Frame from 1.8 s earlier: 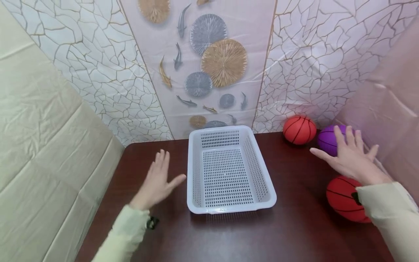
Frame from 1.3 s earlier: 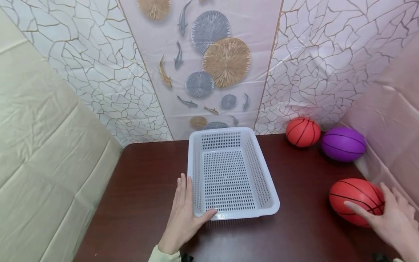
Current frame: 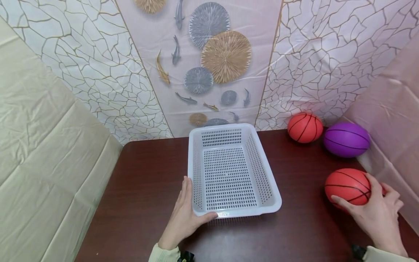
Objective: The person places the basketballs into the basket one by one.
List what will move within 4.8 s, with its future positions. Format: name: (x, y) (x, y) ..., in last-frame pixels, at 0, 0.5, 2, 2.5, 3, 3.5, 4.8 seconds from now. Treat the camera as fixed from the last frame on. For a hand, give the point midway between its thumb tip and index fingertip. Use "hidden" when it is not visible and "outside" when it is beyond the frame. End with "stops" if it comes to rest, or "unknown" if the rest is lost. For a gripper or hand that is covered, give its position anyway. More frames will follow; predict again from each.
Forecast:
red basketball: (348, 188) (331, 172) (279, 141) (261, 134) (247, 135) (240, 137) (230, 143)
right hand: (354, 186) (336, 169) (284, 140) (265, 134) (252, 134) (244, 136) (235, 143)

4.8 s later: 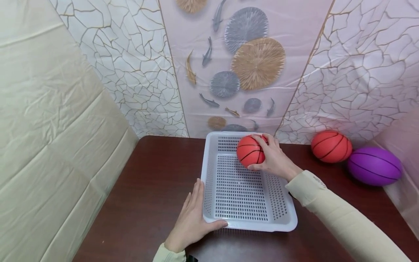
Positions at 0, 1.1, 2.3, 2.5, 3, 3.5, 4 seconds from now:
red basketball: (252, 151) (249, 156) (250, 156) (250, 156) (253, 165) stops
right hand: (254, 151) (254, 152) (254, 156) (256, 156) (325, 138) (381, 155) (377, 159)

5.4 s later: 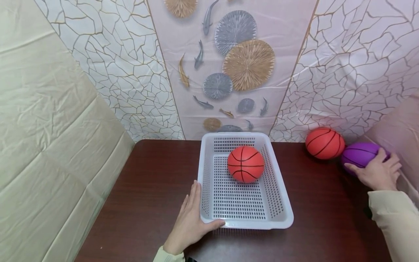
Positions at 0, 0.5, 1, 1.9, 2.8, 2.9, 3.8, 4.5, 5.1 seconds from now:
purple basketball: (363, 159) (362, 158) (363, 158) (364, 160) (366, 161) (366, 162) (371, 164) (369, 153) (338, 147)
right hand: (366, 156) (366, 156) (367, 157) (366, 160) (368, 160) (368, 160) (376, 160) (376, 150) (346, 147)

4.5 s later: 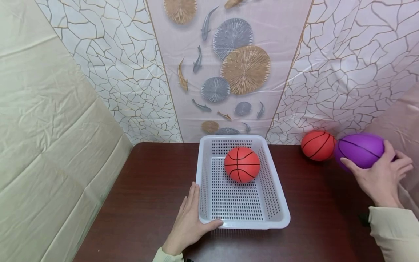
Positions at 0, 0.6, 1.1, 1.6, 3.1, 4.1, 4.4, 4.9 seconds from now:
purple basketball: (361, 153) (331, 148) (295, 156) (270, 169) (241, 195) (238, 196) stops
right hand: (367, 150) (339, 147) (303, 158) (277, 173) (253, 193) (291, 163) (333, 140) (337, 139)

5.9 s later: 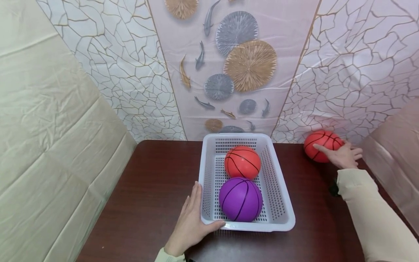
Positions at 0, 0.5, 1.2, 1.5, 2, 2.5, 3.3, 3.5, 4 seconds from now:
red basketball: (323, 146) (321, 147) (318, 145) (319, 147) (324, 148) (299, 154) (256, 169) (255, 167) (258, 173)
right hand: (336, 144) (336, 143) (327, 142) (329, 143) (335, 145) (308, 153) (266, 170) (270, 168) (274, 164)

